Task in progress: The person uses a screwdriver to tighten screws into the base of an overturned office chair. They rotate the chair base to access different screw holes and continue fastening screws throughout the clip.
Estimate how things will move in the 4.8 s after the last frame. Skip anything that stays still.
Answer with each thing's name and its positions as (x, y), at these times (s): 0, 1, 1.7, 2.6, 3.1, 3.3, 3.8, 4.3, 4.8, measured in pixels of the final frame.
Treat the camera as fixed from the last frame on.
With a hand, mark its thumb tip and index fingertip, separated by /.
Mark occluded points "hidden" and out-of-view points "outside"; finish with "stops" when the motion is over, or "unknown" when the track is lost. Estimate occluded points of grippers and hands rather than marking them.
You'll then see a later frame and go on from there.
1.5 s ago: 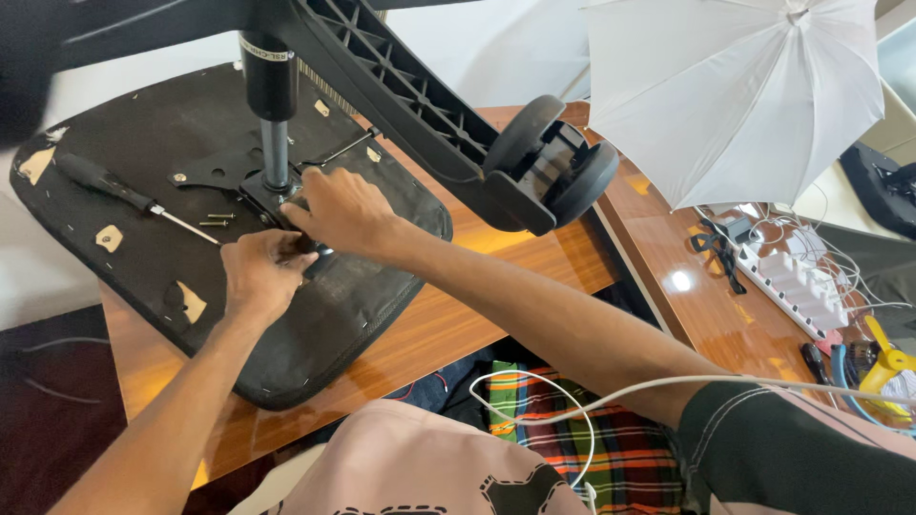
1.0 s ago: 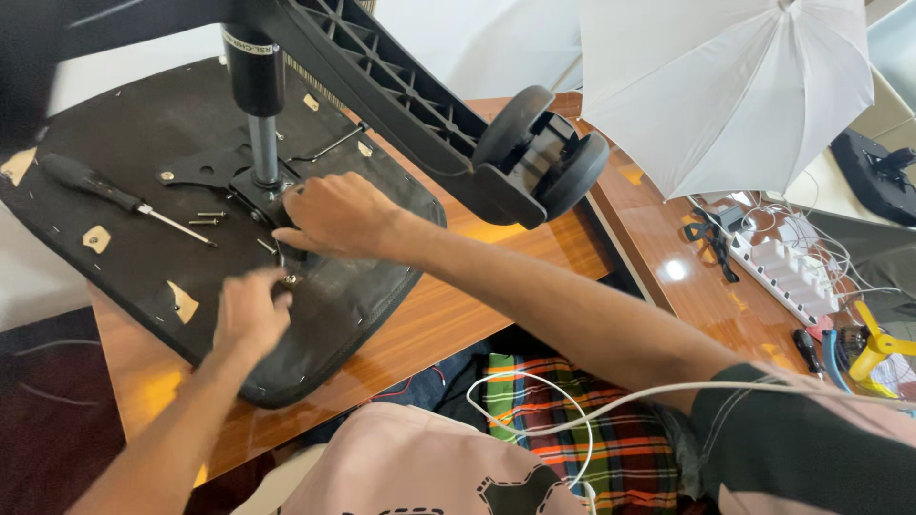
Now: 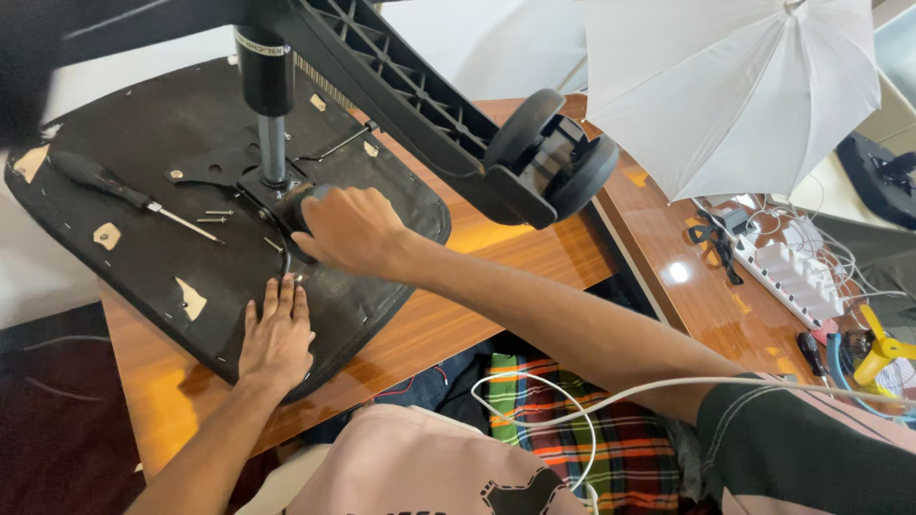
black-handled screwdriver: (303, 222) (295, 227) (310, 227) (370, 274) (396, 314) (392, 320) stops
left hand: (307, 338)/(295, 289) (305, 339)/(297, 289) (296, 351)/(295, 293) (309, 334)/(299, 303) (297, 293)/(294, 285) (292, 297)/(288, 283) (286, 291)/(285, 277) (292, 288)/(288, 272) (302, 282)/(303, 266)
right hand: (300, 240)/(326, 223) (295, 224)/(316, 209) (330, 252)/(319, 218) (397, 283)/(417, 293) (423, 344)/(427, 328) (424, 351)/(426, 334) stops

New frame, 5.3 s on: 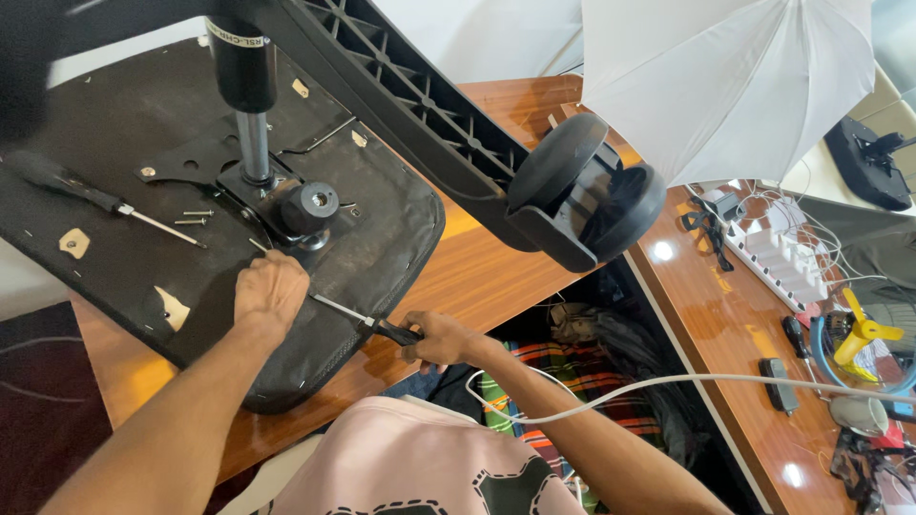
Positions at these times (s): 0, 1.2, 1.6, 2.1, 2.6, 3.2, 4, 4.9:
black-handled screwdriver: (372, 323) (369, 323) (373, 324) (367, 320) (372, 317) (380, 310) (393, 311) (377, 310)
left hand: (277, 279)/(273, 270) (292, 290)/(287, 282) (302, 275)/(278, 282) (285, 289)/(289, 285) (299, 282)/(294, 285) (237, 255)/(225, 235) (255, 252)/(257, 234) (250, 234)/(239, 241)
right hand: (406, 357)/(405, 338) (401, 355)/(400, 338) (403, 356)/(402, 338) (401, 352)/(396, 334) (408, 338)/(397, 326) (411, 335)/(402, 331) (423, 335)/(414, 331) (410, 331)/(408, 325)

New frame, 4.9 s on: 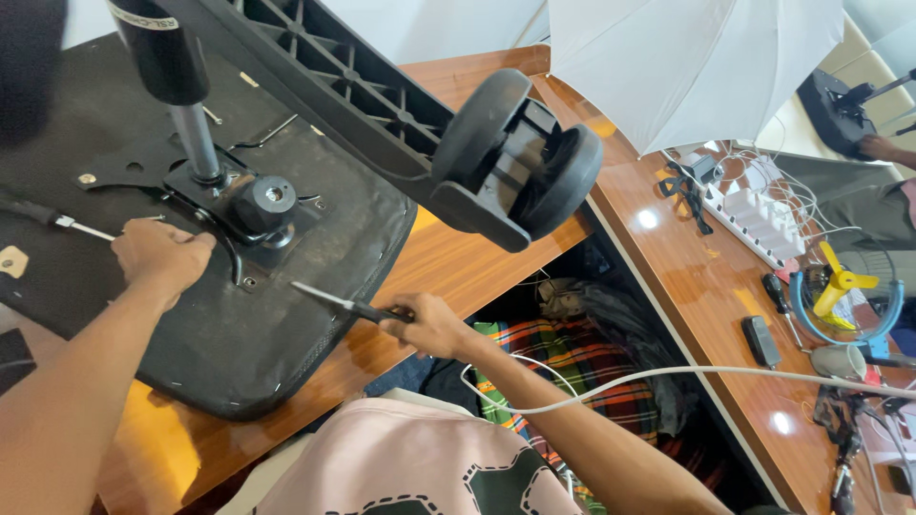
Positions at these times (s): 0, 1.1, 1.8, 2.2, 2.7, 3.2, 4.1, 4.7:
black-handled screwdriver: (352, 306) (212, 300) (274, 226) (282, 223) (298, 227) (302, 230) (334, 219) (336, 243)
long silver screw: hidden hidden (215, 297) (216, 298) (215, 298) (217, 298) (214, 291) (250, 283)
left hand: (212, 239)/(201, 248) (223, 293)/(214, 285) (224, 293)/(223, 290) (225, 293)/(223, 290) (227, 294)/(226, 291) (230, 298)/(229, 294) (231, 289)/(222, 290) (258, 282)/(250, 273)
right hand: (387, 326)/(387, 319) (225, 317)/(197, 296) (270, 225)/(260, 197) (292, 214)/(279, 185) (320, 204)/(314, 177) (322, 207)/(318, 171) (374, 202)/(377, 168) (364, 241)/(359, 205)

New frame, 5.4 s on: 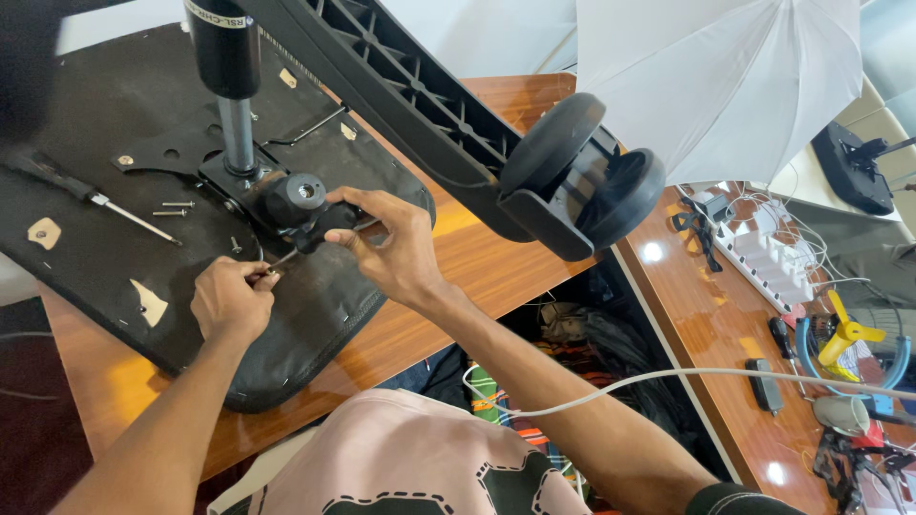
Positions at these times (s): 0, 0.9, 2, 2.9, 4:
black-handled screwdriver: (311, 239) (297, 238) (264, 228) (261, 229) (285, 228)
left hand: (274, 277)/(267, 271) (275, 277)/(268, 270) (275, 278)/(264, 274) (277, 264)/(268, 265) (286, 253)/(287, 245)
right hand: (328, 236)/(331, 193) (336, 238)/(293, 213) (258, 248)/(252, 201) (239, 242)/(255, 214) (301, 243)/(291, 222)

